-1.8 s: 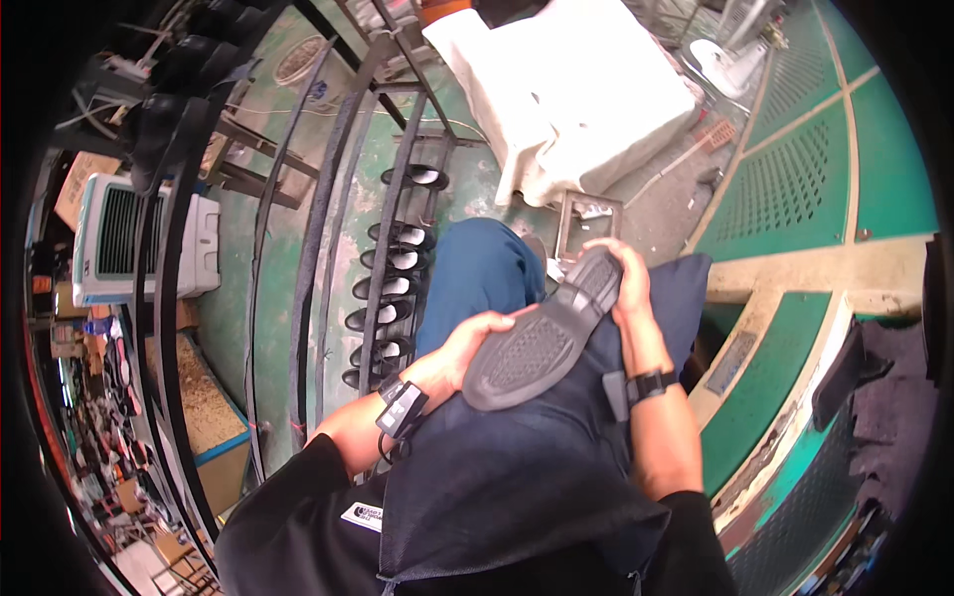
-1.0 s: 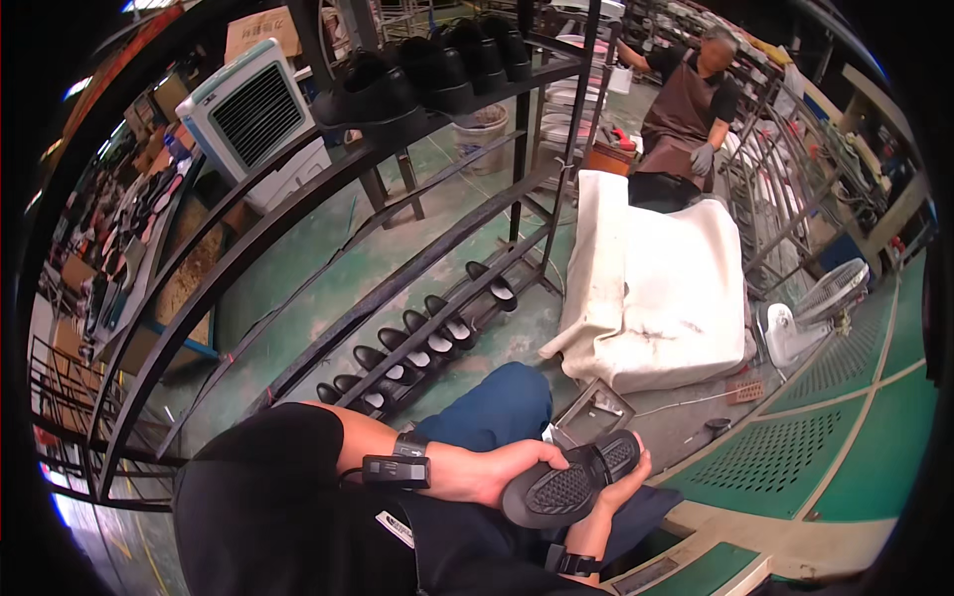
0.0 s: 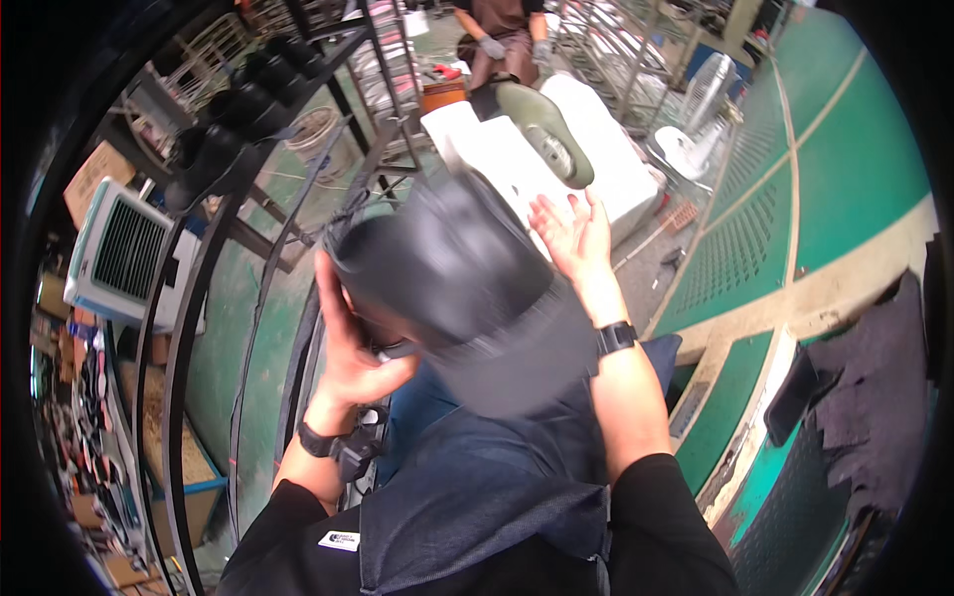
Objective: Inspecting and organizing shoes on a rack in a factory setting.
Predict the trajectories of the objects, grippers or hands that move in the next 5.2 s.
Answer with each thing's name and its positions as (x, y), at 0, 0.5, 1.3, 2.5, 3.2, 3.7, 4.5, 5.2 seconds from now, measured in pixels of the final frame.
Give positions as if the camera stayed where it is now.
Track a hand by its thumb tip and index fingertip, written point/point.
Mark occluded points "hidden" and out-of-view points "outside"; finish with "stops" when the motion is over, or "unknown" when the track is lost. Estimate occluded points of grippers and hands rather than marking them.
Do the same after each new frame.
black leather lace-up shoe: (462, 295) (522, 269) (520, 275) (507, 262) (356, 256) stops
green plastic shoe last: (544, 134) (508, 179) (508, 179) hidden hidden hidden hidden hidden
left hand: (418, 351)/(354, 256) (445, 326)/(459, 288) (478, 348)/(481, 314) (509, 314)/(498, 287) (412, 295)/(407, 276) (430, 268)/(439, 259) (444, 262)/(452, 256) (473, 273)/(475, 267)
right hand: (581, 197)/(545, 195) (558, 283)/(532, 267) (550, 302)/(553, 267) (583, 289)/(572, 269) (519, 323)/(510, 308) (723, 287)/(706, 263) (836, 336)/(850, 336) (841, 409)/(852, 406)

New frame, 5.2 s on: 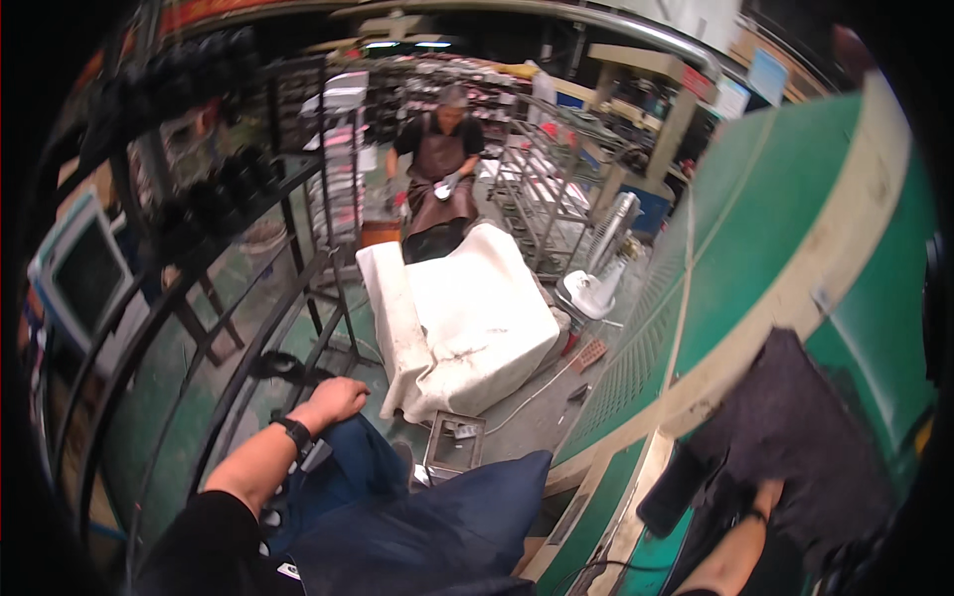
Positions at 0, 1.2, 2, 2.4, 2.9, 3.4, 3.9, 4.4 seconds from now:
black leather lace-up shoe: hidden (767, 586) (416, 496) (419, 498) (411, 498) (391, 493) (412, 486) (418, 464)
left hand: (357, 389)/(360, 385) (531, 540)/(573, 498) (388, 483)/(421, 502) (390, 484)/(418, 501) (381, 481)/(406, 497) (367, 483)/(401, 500) (378, 465)/(416, 490) (413, 477)/(425, 490)
right hand: (741, 484)/(754, 477) (755, 561)/(751, 529) (481, 444)/(465, 445) (477, 444)/(460, 445) (470, 444)/(450, 443) (450, 424)/(425, 435) (477, 412)/(444, 423) (477, 406)/(449, 412)

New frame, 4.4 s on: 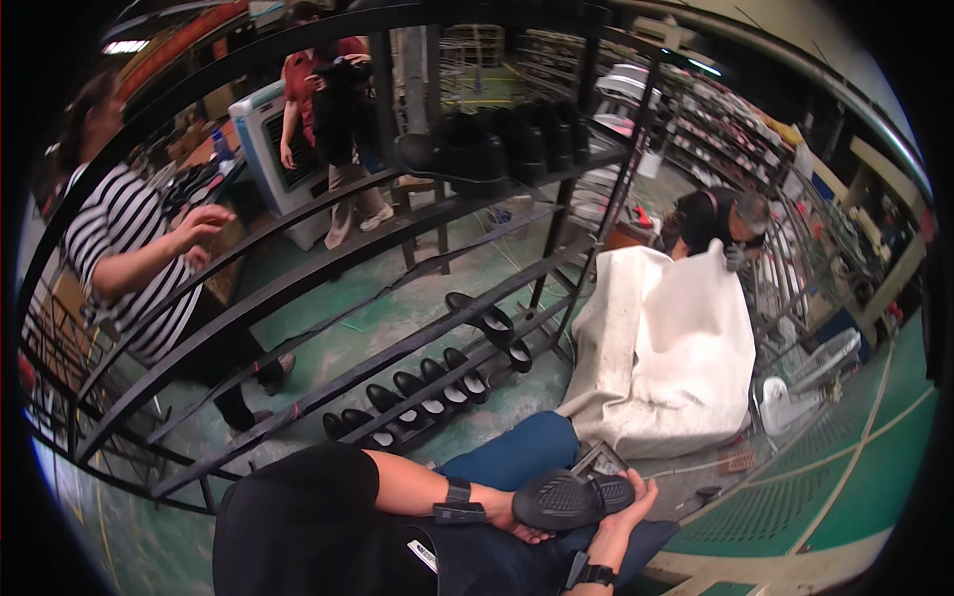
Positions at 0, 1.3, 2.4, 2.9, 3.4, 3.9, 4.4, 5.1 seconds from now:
black leather lace-up shoe: (574, 499) (576, 511) (530, 424) (522, 424) (521, 422) (513, 416) (488, 394) (527, 397)
green plastic shoe last: hidden hidden (646, 457) (651, 460) (654, 460) (646, 463) (623, 433) (624, 442)
left hand: (560, 507)/(561, 524) (565, 486)/(578, 512) (506, 433)/(537, 409) (496, 426)/(525, 436) (499, 418)/(527, 429) (489, 417)/(515, 428) (465, 391)/(506, 393) (558, 414)/(587, 433)
right hand: (657, 483)/(631, 473) (647, 450)/(625, 443) (653, 498)/(619, 481) (654, 498)/(628, 478) (658, 498)/(629, 475) (653, 498)/(620, 479) (619, 470)/(603, 456) (621, 483)/(597, 466)

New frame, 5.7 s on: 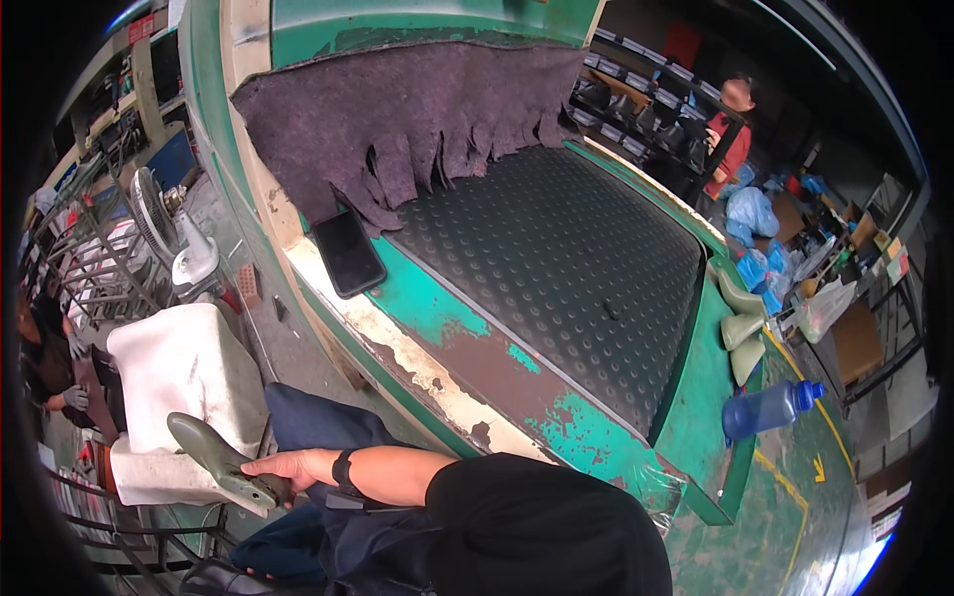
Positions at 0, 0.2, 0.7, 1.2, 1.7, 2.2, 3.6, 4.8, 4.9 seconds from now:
black leather lace-up shoe: (231, 581) (230, 581) (254, 592) outside outside outside outside outside outside
green plastic shoe last: (228, 465) (228, 465) (237, 460) (198, 478) (153, 498) (153, 498) hidden hidden hidden
left hand: (221, 545)/(222, 505) (217, 548)/(218, 508) outside/(246, 576) outside/(246, 578) outside outside outside outside outside
right hand: (243, 465)/(243, 486) (244, 466)/(245, 487) (260, 465)/(261, 488) (225, 461)/(230, 500) (218, 525)/(235, 543) (253, 585)/(231, 574) (336, 320)/(336, 313) (332, 467)/(319, 457) (338, 465)/(322, 455)

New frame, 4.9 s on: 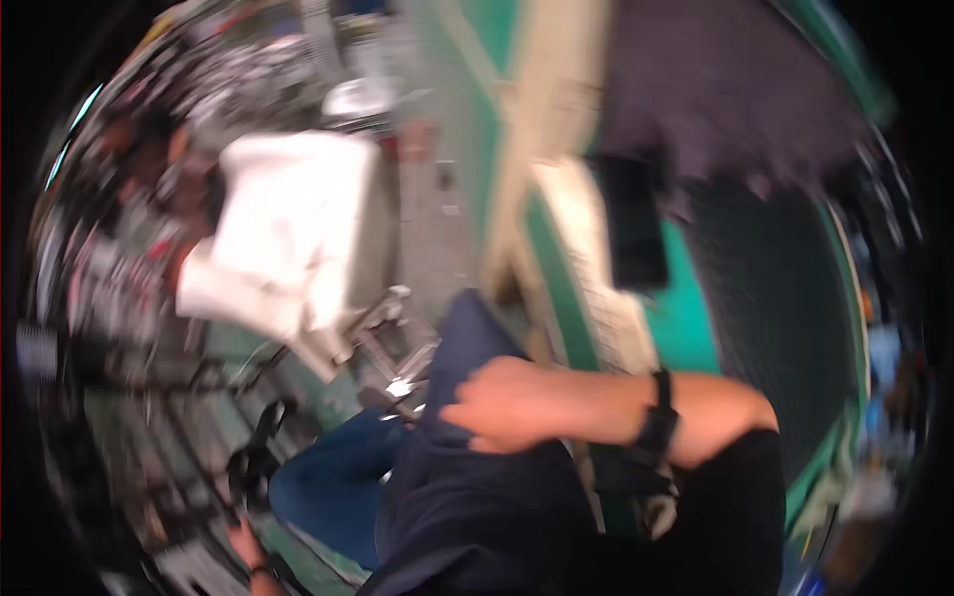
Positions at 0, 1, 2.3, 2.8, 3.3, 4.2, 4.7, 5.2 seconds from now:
right hand: (483, 446)/(467, 419) (502, 462)/(477, 426) (507, 451)/(480, 420) stops

